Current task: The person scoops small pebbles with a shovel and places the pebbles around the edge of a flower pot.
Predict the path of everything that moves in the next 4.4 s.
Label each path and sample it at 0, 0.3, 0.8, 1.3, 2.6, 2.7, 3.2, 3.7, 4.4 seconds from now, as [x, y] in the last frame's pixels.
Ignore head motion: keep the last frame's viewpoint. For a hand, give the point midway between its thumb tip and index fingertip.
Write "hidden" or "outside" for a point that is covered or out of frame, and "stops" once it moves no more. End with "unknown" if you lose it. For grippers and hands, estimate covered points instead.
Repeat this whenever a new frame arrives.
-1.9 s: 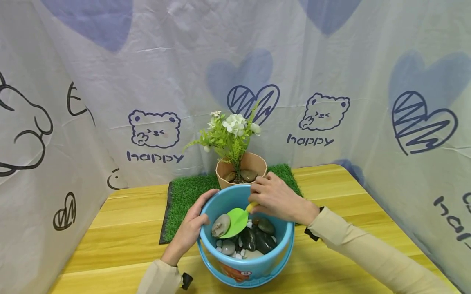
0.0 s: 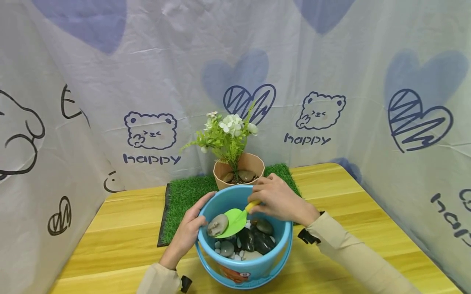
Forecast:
green toy shovel with yellow handle: [238, 218] [239, 214] [244, 207] [246, 204] [254, 173] [254, 172] [253, 171] [250, 172] [248, 174]
flat mottled beige pebble: [218, 225] [217, 220] [223, 210] [225, 208] [235, 172] [235, 171] [236, 170] [234, 174] [231, 181]
right hand: [247, 207] [247, 203] [253, 197] [256, 195] [263, 170] [263, 168] [260, 167] [258, 170] [255, 169]

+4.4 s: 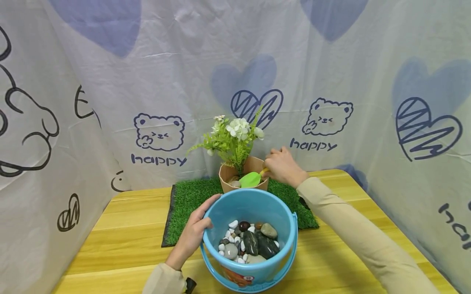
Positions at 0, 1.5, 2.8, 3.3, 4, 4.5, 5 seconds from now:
green toy shovel with yellow handle: [253, 178] [256, 168] [254, 175] [254, 178] [257, 182] [261, 189] [260, 192]
right hand: [260, 173] [266, 164] [266, 175] [268, 181] [270, 186] [272, 191] [269, 193]

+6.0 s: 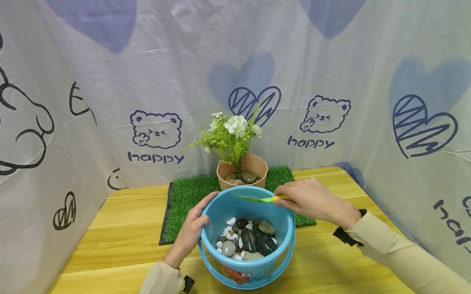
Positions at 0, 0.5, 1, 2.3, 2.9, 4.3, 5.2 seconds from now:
green toy shovel with yellow handle: [262, 199] [260, 217] [268, 229] [262, 225] [262, 226] [249, 208] [247, 207]
rounded gray-tan pebble: [266, 228] [266, 228] [266, 228] [258, 220] [258, 220] [229, 208] [226, 206]
right hand: [272, 200] [277, 213] [282, 215] [272, 209] [272, 210] [260, 204] [258, 203]

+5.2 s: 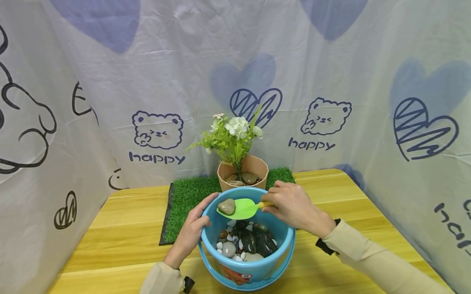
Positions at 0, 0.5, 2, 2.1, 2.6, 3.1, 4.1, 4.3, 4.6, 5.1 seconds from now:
green toy shovel with yellow handle: [247, 208] [246, 210] [253, 203] [254, 199] [260, 189] [266, 178] [262, 171] [261, 170] [259, 168] [254, 172]
rounded gray-tan pebble: [227, 207] [225, 207] [233, 198] [234, 194] [242, 182] [252, 170] [252, 165] [251, 164] [251, 163] [249, 167]
right hand: [259, 204] [258, 206] [265, 200] [266, 198] [270, 189] [274, 181] [272, 175] [271, 172] [270, 169] [259, 169]

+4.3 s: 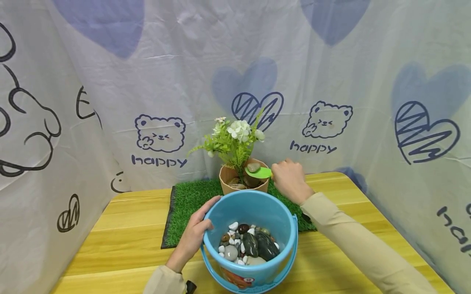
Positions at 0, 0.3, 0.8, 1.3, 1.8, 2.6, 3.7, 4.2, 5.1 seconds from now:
green toy shovel with yellow handle: [263, 173] [261, 171] [256, 175] [255, 176] [259, 172] [263, 174] [252, 183] [246, 192] [247, 197]
right hand: [273, 176] [271, 172] [261, 172] [262, 173] [271, 167] [277, 175] [261, 185] [257, 192] [260, 197]

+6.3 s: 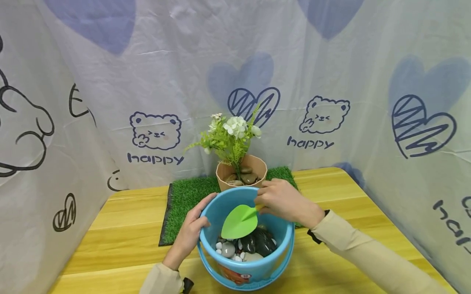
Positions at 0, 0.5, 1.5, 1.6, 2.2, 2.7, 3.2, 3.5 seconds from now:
green toy shovel with yellow handle: [242, 220] [243, 226] [240, 241] [240, 242] [236, 235] [241, 226] [240, 221] [248, 215]
right hand: [256, 209] [259, 208] [252, 226] [252, 226] [251, 224] [257, 210] [258, 204] [264, 197]

